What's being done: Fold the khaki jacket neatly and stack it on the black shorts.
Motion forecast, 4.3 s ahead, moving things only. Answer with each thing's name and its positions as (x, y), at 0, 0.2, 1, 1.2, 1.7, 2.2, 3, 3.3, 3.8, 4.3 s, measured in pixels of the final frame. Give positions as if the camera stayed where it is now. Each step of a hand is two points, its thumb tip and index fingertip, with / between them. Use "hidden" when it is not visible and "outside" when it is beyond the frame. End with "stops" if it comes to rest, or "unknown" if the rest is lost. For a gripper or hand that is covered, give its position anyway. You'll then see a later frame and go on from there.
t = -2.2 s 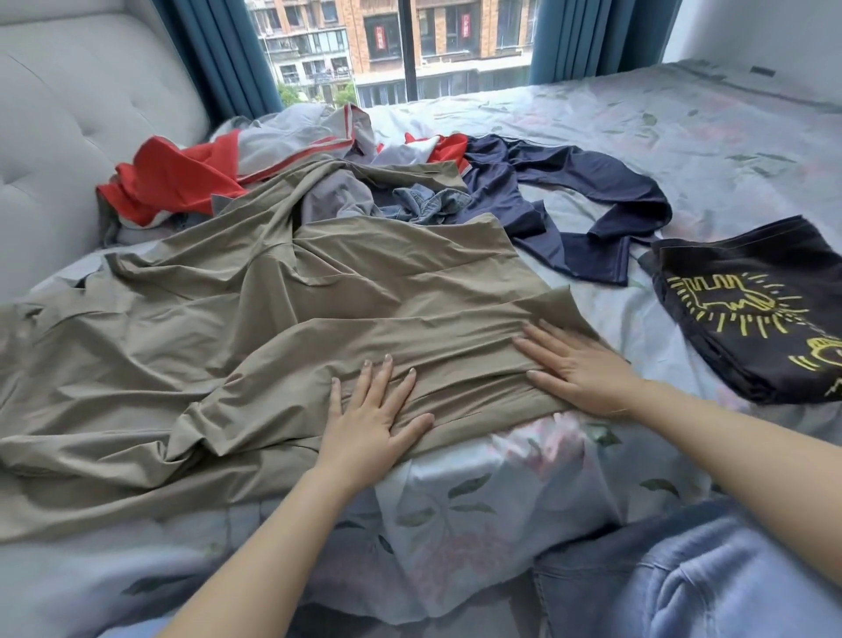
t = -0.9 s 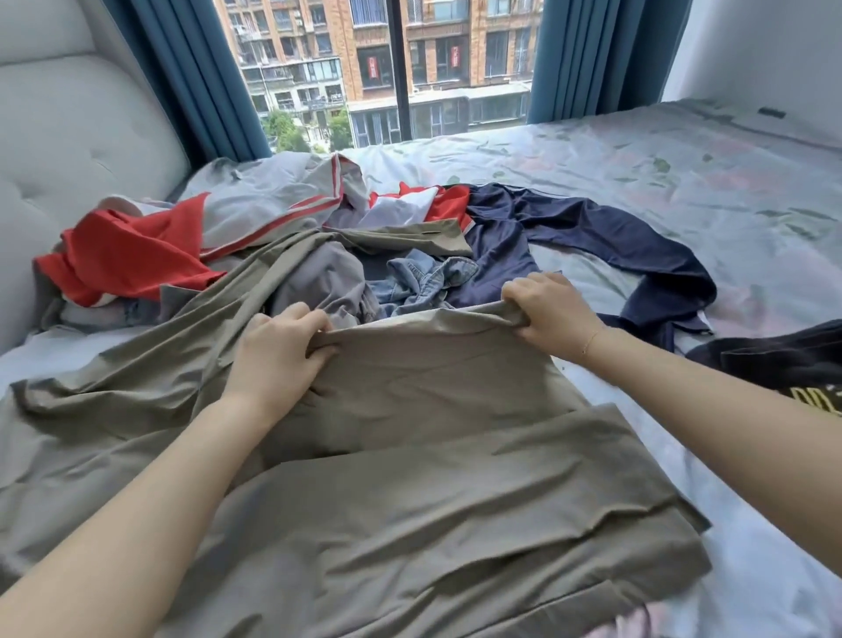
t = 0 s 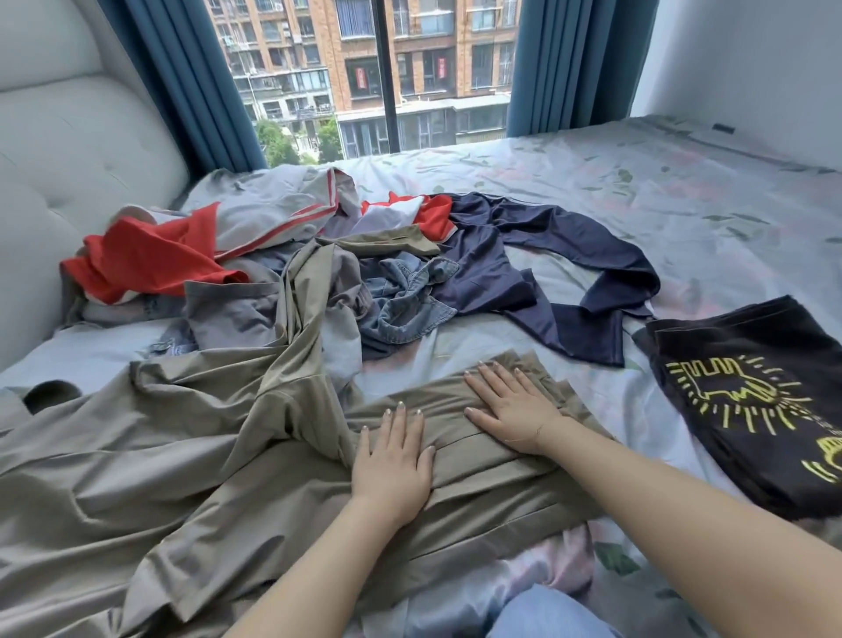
khaki jacket: (263, 480) (247, 480) (218, 498) (209, 522) (242, 524) (281, 511) (247, 519) (268, 516) (268, 524) (262, 524)
left hand: (430, 443)/(416, 409) (409, 450)/(418, 424) (81, 429)/(82, 408) (24, 423)/(32, 407) (45, 430)/(21, 437) (134, 422)/(146, 403) (161, 465)/(116, 515) (168, 518)/(156, 533) (256, 480)/(252, 506) (213, 484)/(194, 506)
right hand: (467, 410)/(465, 371) (468, 397)/(464, 372) (272, 312)/(269, 313) (256, 464)/(254, 464) (349, 434)/(352, 419) (379, 384)/(389, 377) (433, 327)/(421, 313) (514, 323)/(499, 322) (560, 307)/(569, 307) (541, 356)/(542, 372)

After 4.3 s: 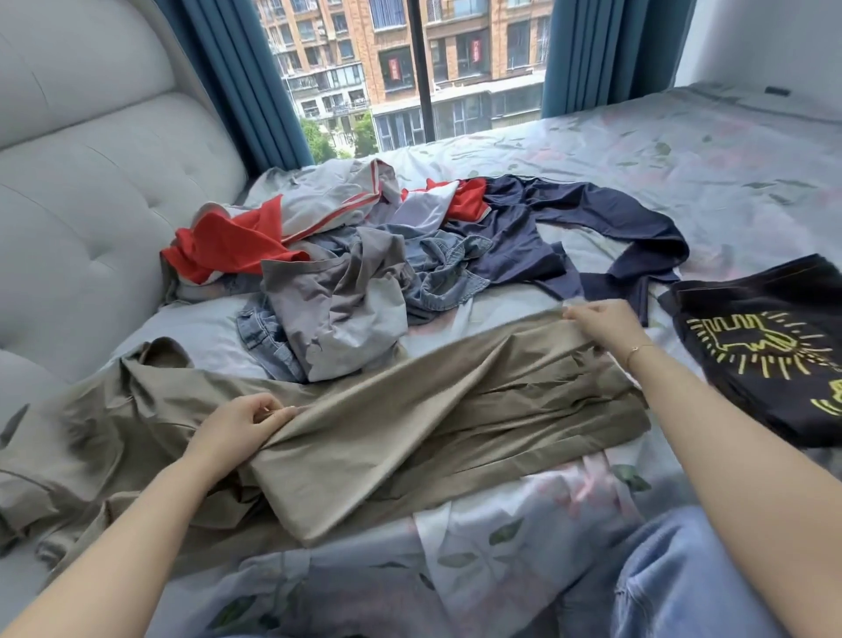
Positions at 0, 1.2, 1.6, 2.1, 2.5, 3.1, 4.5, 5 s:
khaki jacket: (335, 441) (329, 439) (323, 439) (319, 440) (315, 438) (277, 439) (350, 438) (383, 426)
left hand: (297, 410)/(284, 427) (435, 438)/(419, 399) (262, 437)/(253, 407) outside outside/(53, 462) outside (202, 391)/(218, 375) (134, 470)/(145, 448)
right hand: (565, 312)/(566, 327) (529, 357)/(525, 332) (380, 441)/(368, 406) (211, 488)/(195, 439) (165, 463)/(159, 417) (184, 449)/(187, 427) (312, 366)/(298, 391) (337, 450)/(316, 453)

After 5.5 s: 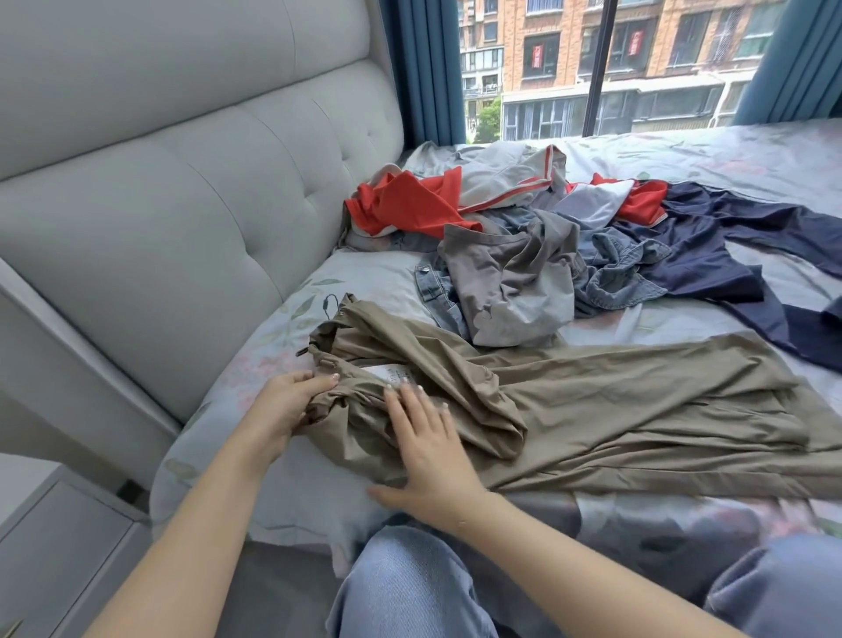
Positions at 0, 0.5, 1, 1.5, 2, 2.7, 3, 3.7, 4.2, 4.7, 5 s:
khaki jacket: (546, 408) (602, 409) (712, 415) (726, 418) (742, 438) (729, 318) (690, 406) (697, 414) (678, 410) outside outside
left hand: (339, 379)/(336, 380) (370, 363)/(380, 354) (653, 432)/(656, 397) (613, 428)/(559, 417) (667, 501)/(654, 487) (643, 322)/(644, 301) (609, 473)/(601, 469) (619, 423)/(593, 427) (637, 384)/(609, 378) (805, 335)/(822, 335) outside
right hand: (374, 483)/(389, 386) (449, 350)/(435, 337) outside (755, 511)/(767, 502) (709, 460)/(708, 465) (790, 307)/(764, 299) (758, 423)/(752, 411) (783, 417)/(787, 431) (710, 388)/(691, 402) outside outside

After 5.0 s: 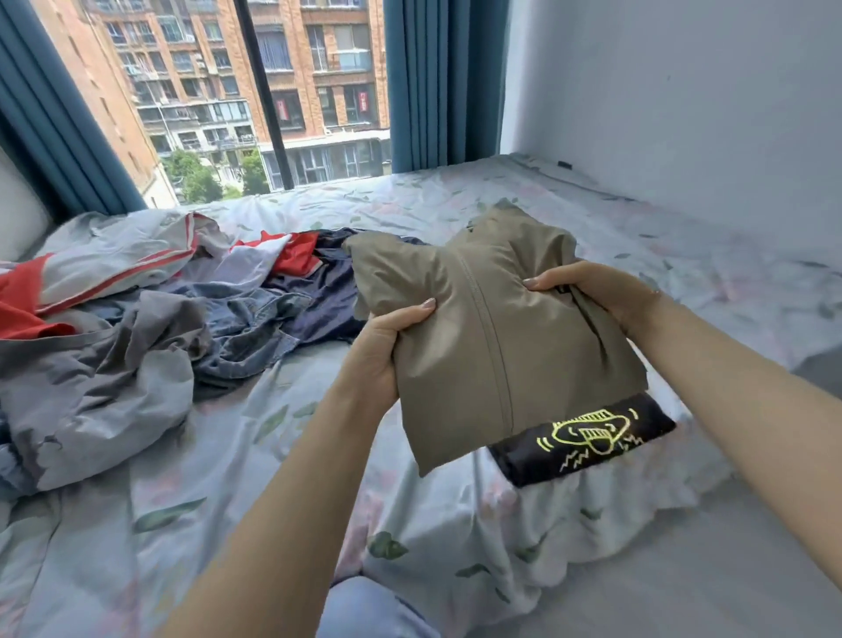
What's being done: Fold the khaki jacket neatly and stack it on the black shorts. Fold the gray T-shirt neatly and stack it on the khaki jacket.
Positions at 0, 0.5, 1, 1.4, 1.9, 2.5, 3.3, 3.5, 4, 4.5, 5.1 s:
khaki jacket: (493, 335) (541, 389) (532, 386) (528, 384) (532, 386) (462, 336) stops
gray T-shirt: (99, 388) (99, 388) (99, 388) (99, 388) (99, 388) (99, 388) (174, 377) (164, 384) (169, 462) (187, 491) (265, 529)
left hand: (439, 313)/(445, 305) (495, 406)/(476, 383) (481, 349)/(456, 342) (568, 384)/(555, 353) (521, 401)/(506, 362) (164, 447)/(141, 393) outside outside (5, 495)/(17, 482) (83, 581)/(98, 587) (121, 476)/(94, 497)
right hand: (528, 290)/(512, 302) (587, 359)/(587, 356) (536, 380)/(529, 347) (591, 383)/(576, 359) (567, 387)/(552, 351) (239, 441)/(246, 390) (79, 437)/(91, 442) (78, 471)/(91, 474) (78, 540)/(96, 549) (168, 472)/(122, 464) (216, 514)/(213, 534)

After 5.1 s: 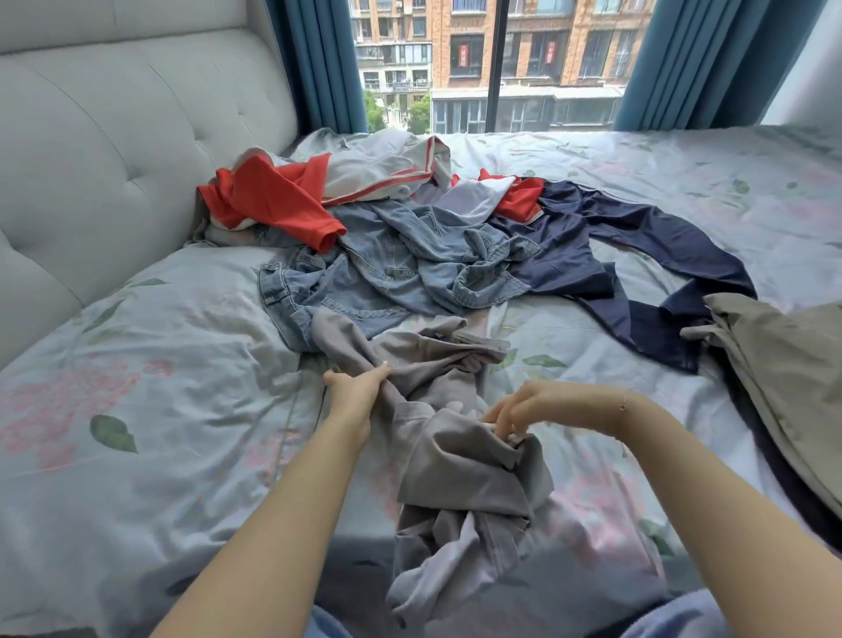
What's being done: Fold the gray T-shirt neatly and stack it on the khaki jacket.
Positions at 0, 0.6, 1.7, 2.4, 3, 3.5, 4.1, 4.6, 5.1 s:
gray T-shirt: (447, 454) (465, 451) (464, 436) (450, 436) (452, 404) (554, 250) (594, 85) (501, 248) (371, 357)
left hand: (388, 364)/(356, 373) (493, 361)/(518, 377) (362, 383)/(371, 356) (396, 341)/(378, 317) (389, 291)/(397, 295) outside unknown
right hand: (506, 435)/(496, 452) (513, 338)/(510, 349) (558, 350)/(540, 343) (512, 350)/(511, 344) (535, 345)/(562, 352) outside unknown

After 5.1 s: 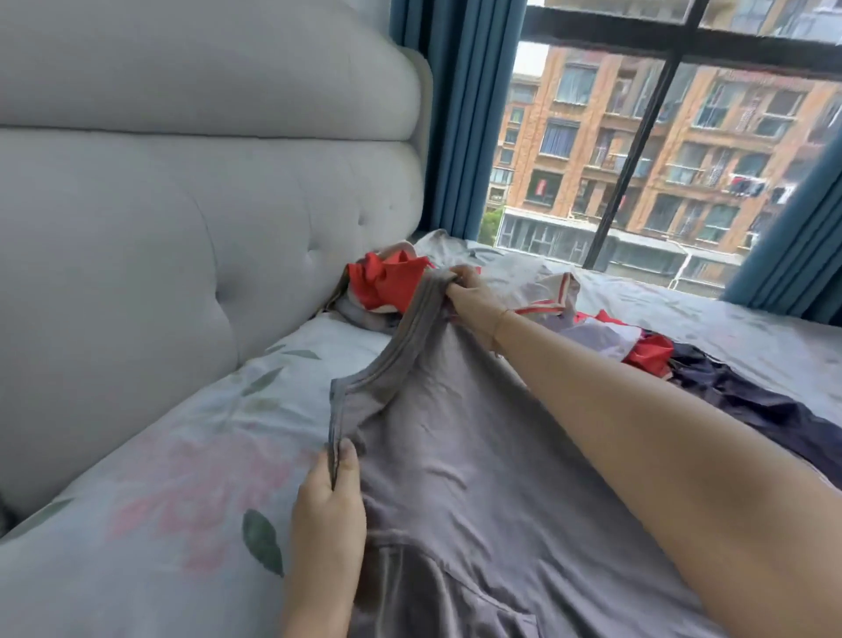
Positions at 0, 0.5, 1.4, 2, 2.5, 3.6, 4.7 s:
gray T-shirt: (487, 493) (437, 482) (491, 506) (533, 549) (534, 516) (496, 477) (512, 507)
left hand: (344, 434)/(359, 430) (253, 482)/(251, 458) outside/(557, 626) outside (546, 583)/(525, 599) (647, 621)/(604, 544) (279, 503)/(303, 498)
right hand: (451, 293)/(439, 280) (369, 374)/(370, 347) outside outside outside (690, 610)/(688, 555) outside

